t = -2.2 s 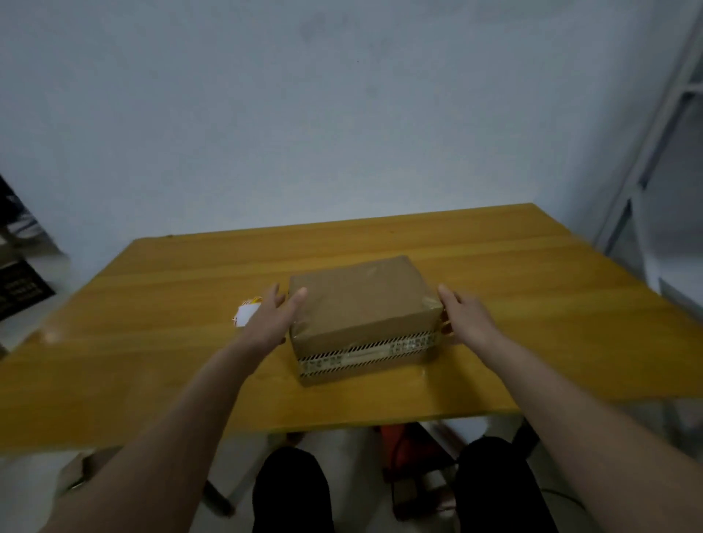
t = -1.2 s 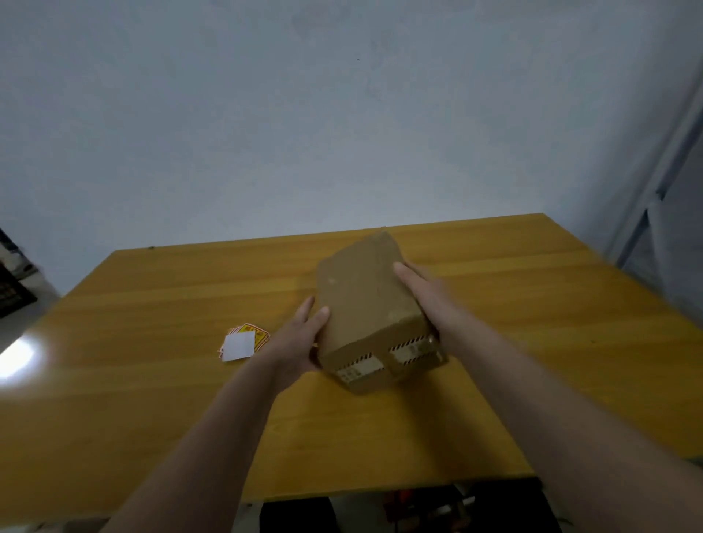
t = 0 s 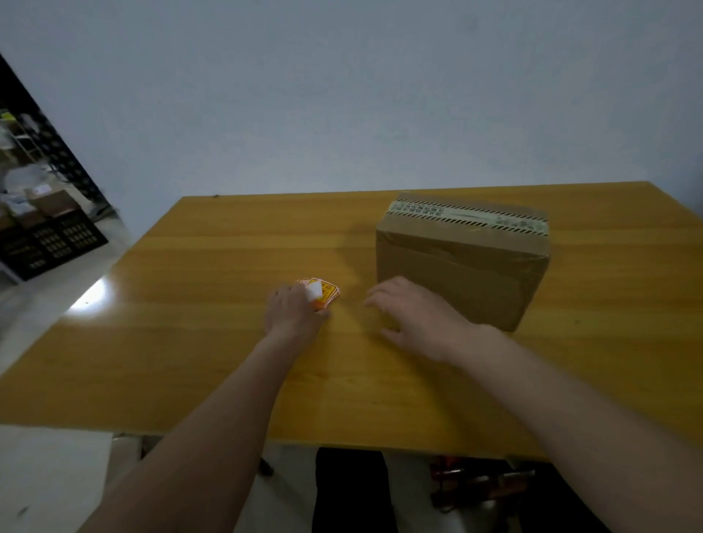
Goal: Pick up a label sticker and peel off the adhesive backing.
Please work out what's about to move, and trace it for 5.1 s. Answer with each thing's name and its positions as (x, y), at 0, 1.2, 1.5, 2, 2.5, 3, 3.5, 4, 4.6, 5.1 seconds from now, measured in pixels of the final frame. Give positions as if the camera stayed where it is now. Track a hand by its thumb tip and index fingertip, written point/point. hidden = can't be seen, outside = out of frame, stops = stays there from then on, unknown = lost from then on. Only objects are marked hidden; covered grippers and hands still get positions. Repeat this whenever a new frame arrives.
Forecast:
yellow and red fragile sticker: (313, 290) (322, 304) (363, 329) (428, 324) (426, 334) (433, 321) (453, 315) (450, 318) (449, 320) (461, 327)
left hand: (329, 308)/(305, 292) (323, 313)/(311, 293) (355, 334)/(359, 325) (401, 322)/(402, 314) (418, 327)/(419, 320) (431, 332)/(430, 322) (455, 325)/(456, 318) (443, 326)/(431, 319) (457, 332)/(449, 301) (454, 332)/(452, 323)
right hand: (380, 331)/(363, 299) (376, 341)/(373, 319) (394, 318)/(388, 328) (433, 328)/(455, 310) (426, 332)/(432, 318) (437, 330)/(435, 329) (465, 324)/(465, 327) (464, 330)/(465, 337) (465, 330)/(461, 337) (464, 326)/(459, 333)

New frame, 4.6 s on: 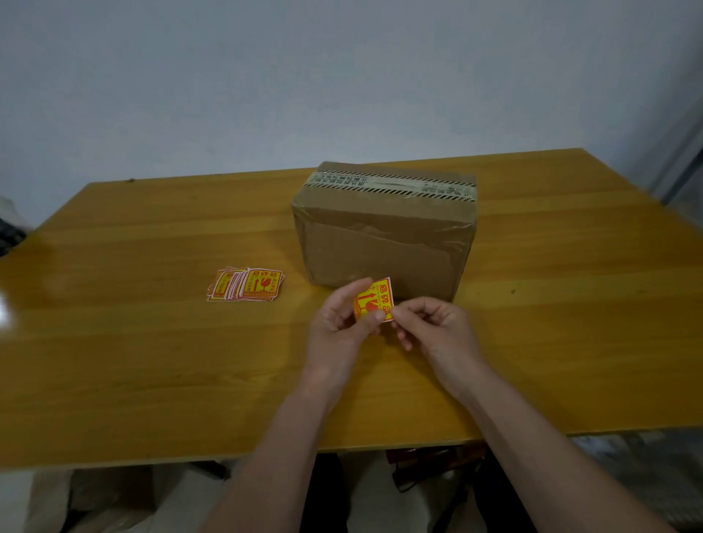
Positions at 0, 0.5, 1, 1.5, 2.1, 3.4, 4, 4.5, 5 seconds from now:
yellow and red fragile sticker: (375, 301) (388, 307) (385, 304) (396, 301) (397, 301) (396, 301) (396, 300) (390, 291) (391, 293)
left hand: (385, 314)/(375, 280) (383, 313)/(380, 304) (380, 309)/(379, 300) (383, 309)/(385, 302) stops

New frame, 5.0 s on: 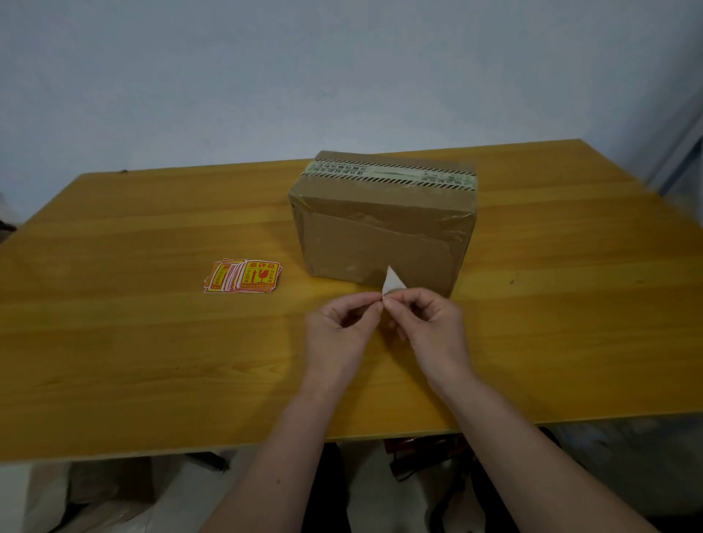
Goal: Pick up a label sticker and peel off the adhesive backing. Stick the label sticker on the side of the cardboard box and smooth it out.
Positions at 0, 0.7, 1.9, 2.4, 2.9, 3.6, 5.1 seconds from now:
yellow and red fragile sticker: (391, 284) (387, 284) (371, 291) (359, 289) (343, 287) (330, 284) (351, 313)
left hand: (383, 303)/(385, 291) (380, 302)/(381, 297) (356, 293)/(357, 291) (342, 290)/(342, 289) (326, 286)/(323, 286) (305, 287)/(303, 286) (353, 299)/(346, 315)
right hand: (386, 300)/(381, 301) (385, 298)/(381, 302) (391, 298)/(387, 304) (392, 298)/(388, 304) (394, 298)/(389, 303) (401, 296)/(396, 302) (361, 307)/(368, 313)

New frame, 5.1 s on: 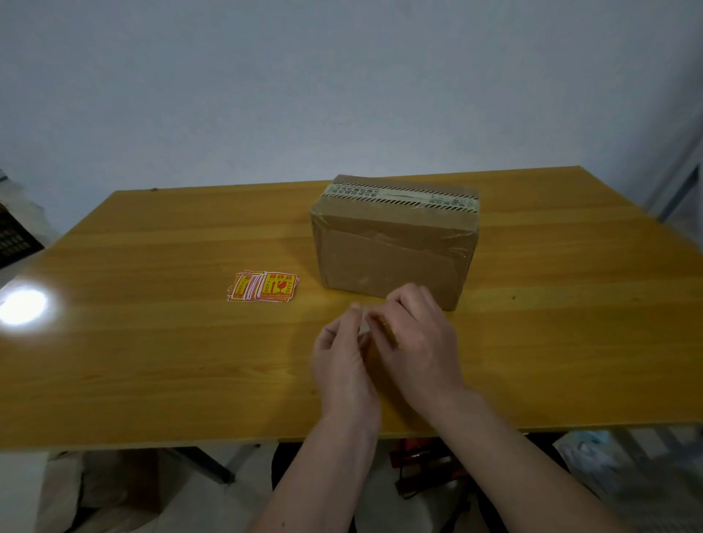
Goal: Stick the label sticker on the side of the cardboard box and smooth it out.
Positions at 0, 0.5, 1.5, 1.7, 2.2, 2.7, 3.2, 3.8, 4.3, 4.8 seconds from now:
yellow and red fragile sticker: (364, 320) (387, 292) (384, 262) (383, 260) (380, 259) (382, 259) (395, 256) (387, 217) stops
left hand: (365, 307)/(360, 321) (368, 292)/(368, 289) (372, 262)/(371, 259) (371, 262)/(368, 255) (369, 261)/(364, 252) (365, 265)/(327, 262) (384, 261)/(329, 238) (363, 232)/(312, 227) (355, 232)/(333, 211) (356, 234)/(331, 214)
right hand: (373, 314)/(379, 320) (404, 288)/(402, 287) (397, 260)/(399, 255) (396, 260)/(398, 256) (393, 260)/(394, 259) (392, 258)/(400, 255) (411, 263)/(487, 249) (366, 249)/(373, 225) (362, 230)/(371, 211) (353, 230)/(359, 213)

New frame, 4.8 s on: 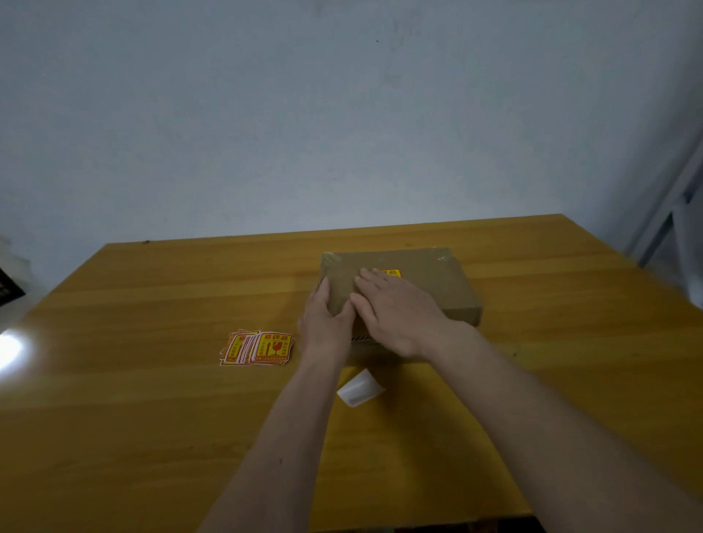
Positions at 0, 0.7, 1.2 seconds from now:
yellow and red fragile sticker: (388, 276) (393, 288) (398, 321)
left hand: (355, 297)/(329, 274) (354, 339)/(309, 291) (342, 328)/(331, 326)
right hand: (352, 295)/(357, 274) (441, 311)/(485, 268) (470, 337)/(477, 332)

